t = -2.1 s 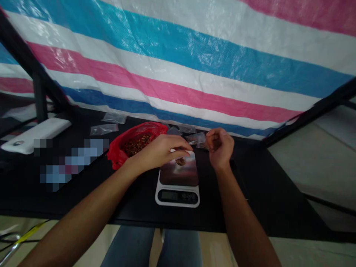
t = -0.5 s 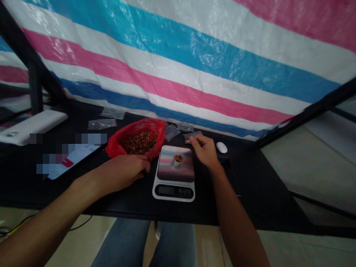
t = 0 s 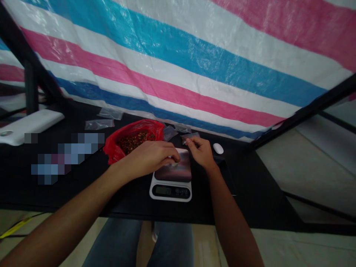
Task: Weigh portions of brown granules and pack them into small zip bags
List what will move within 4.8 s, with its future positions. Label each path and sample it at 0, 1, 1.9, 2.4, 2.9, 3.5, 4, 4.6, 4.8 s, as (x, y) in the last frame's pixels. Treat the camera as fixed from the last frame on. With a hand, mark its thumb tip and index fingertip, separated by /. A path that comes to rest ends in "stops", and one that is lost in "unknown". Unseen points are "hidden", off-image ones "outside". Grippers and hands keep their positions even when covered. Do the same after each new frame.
left hand: (175, 161)/(179, 163) (144, 144)/(150, 146) (177, 155)/(181, 163) (177, 157)/(180, 163) (180, 157)/(186, 159) (179, 157)/(185, 156) (177, 148)/(184, 149) (175, 152)/(182, 150) (171, 146)/(177, 144)
right hand: (185, 139)/(186, 148) (184, 142)/(187, 150) (185, 141)/(187, 149) (185, 141)/(188, 150) (186, 141)/(187, 149) (189, 162)/(189, 163) (184, 157)/(183, 157) (182, 153)/(179, 153) (184, 150)/(180, 150)

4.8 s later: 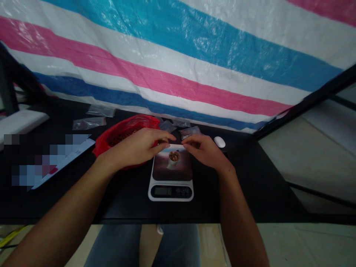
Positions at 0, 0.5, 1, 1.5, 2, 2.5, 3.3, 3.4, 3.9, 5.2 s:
left hand: (168, 143)/(175, 141) (137, 147)/(143, 146) (139, 147)/(146, 146) (143, 141)/(145, 145) (161, 140)/(162, 143) (177, 151)/(179, 156) (174, 156)/(177, 158) (173, 157)/(177, 159) (170, 157)/(177, 159) (164, 155)/(170, 152)
right hand: (183, 146)/(179, 147) (180, 147)/(179, 148) (180, 144)/(177, 147) (182, 142)/(179, 145) (182, 140)/(181, 145) (179, 157)/(182, 157) (179, 157)/(182, 157) (179, 157)/(181, 157) (180, 159)/(179, 157) (188, 136)/(187, 139)

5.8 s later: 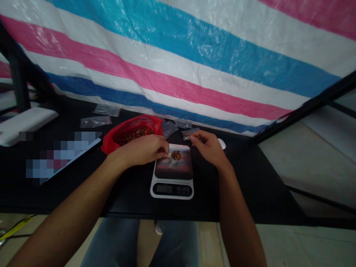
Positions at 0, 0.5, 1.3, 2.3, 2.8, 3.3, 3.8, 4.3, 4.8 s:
small clear plastic cup: (175, 157) (175, 157) (175, 157) (175, 157) (177, 157) (179, 150) (178, 151) (178, 142) (180, 137)
small clear zip bag: hidden hidden hidden (169, 126) (160, 149) (164, 151) (165, 153) (169, 151) (171, 141)
left hand: (166, 153)/(167, 157) (167, 146)/(167, 150) (175, 146)/(173, 150) (175, 133)/(175, 116) (164, 160)/(162, 150) (167, 160)/(167, 153) (170, 160)/(166, 155) (183, 154)/(175, 147) (182, 148)/(175, 141)
right hand: (190, 137)/(188, 140) (191, 137)/(189, 140) (201, 134)/(200, 129) (189, 140)/(188, 126) (177, 166)/(176, 153) (179, 157)/(176, 147) (177, 156)/(174, 146) (180, 145)/(179, 134) (182, 141)/(183, 131)

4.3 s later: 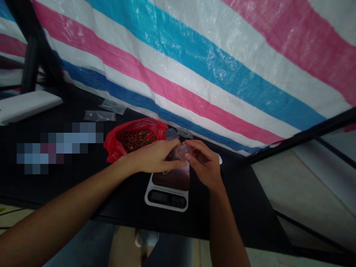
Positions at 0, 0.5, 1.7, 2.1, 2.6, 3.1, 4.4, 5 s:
small clear plastic cup: (184, 151) (186, 147) (179, 169) stops
small clear zip bag: (172, 159) (174, 149) (179, 150) (185, 147) (184, 148) (185, 149) (184, 145) (200, 149)
left hand: (185, 163)/(178, 156) (185, 157)/(178, 149) (188, 148)/(190, 148) (186, 142)/(187, 146) (186, 142)/(185, 145) (186, 141)/(184, 144) (186, 141)/(184, 144) (143, 149)/(147, 145)
right hand: (185, 154)/(184, 143) (187, 151)/(189, 142) (190, 148)/(188, 150) (194, 146)/(192, 147) (191, 147)/(189, 150) (193, 147)/(190, 150) (191, 147)/(190, 148) (198, 143)/(198, 146)

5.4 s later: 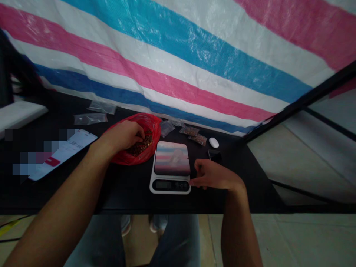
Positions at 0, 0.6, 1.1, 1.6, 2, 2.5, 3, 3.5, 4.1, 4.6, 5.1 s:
left hand: (140, 139)/(143, 140) (145, 136)/(149, 138) (146, 137)/(150, 139) (176, 145)/(179, 146) (182, 153)/(185, 157) (183, 153)/(185, 158) (188, 152)/(191, 157) (188, 156)/(192, 159) (167, 136)/(171, 138) (147, 148)/(154, 146) (146, 145)/(151, 145)
right hand: (189, 183)/(198, 174) (186, 185)/(194, 179) (194, 126)/(196, 136) (191, 127)/(192, 138) (191, 128)/(192, 138) (191, 129)/(193, 138) (191, 129)/(192, 139) stops

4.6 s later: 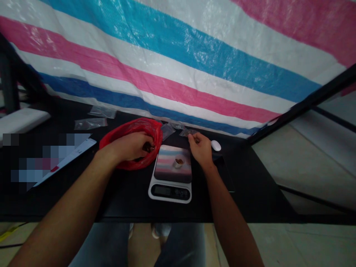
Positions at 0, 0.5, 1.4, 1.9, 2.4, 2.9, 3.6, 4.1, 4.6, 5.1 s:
left hand: (145, 152)/(154, 150) (145, 149)/(151, 149) (177, 154)/(181, 155) (185, 162)/(189, 164) (183, 161)/(186, 164) (171, 149)/(175, 150) (177, 156)/(180, 157) (138, 148)/(141, 147) (139, 145)/(146, 147) (148, 145)/(152, 143)
right hand: (189, 135)/(191, 143) (189, 135)/(191, 144) (186, 137)/(190, 149) (185, 140)/(187, 148) (185, 156)/(185, 157) (185, 157)/(184, 159) (179, 173)/(177, 180) (184, 168)/(181, 171) (185, 145)/(183, 151) (183, 144)/(183, 151)

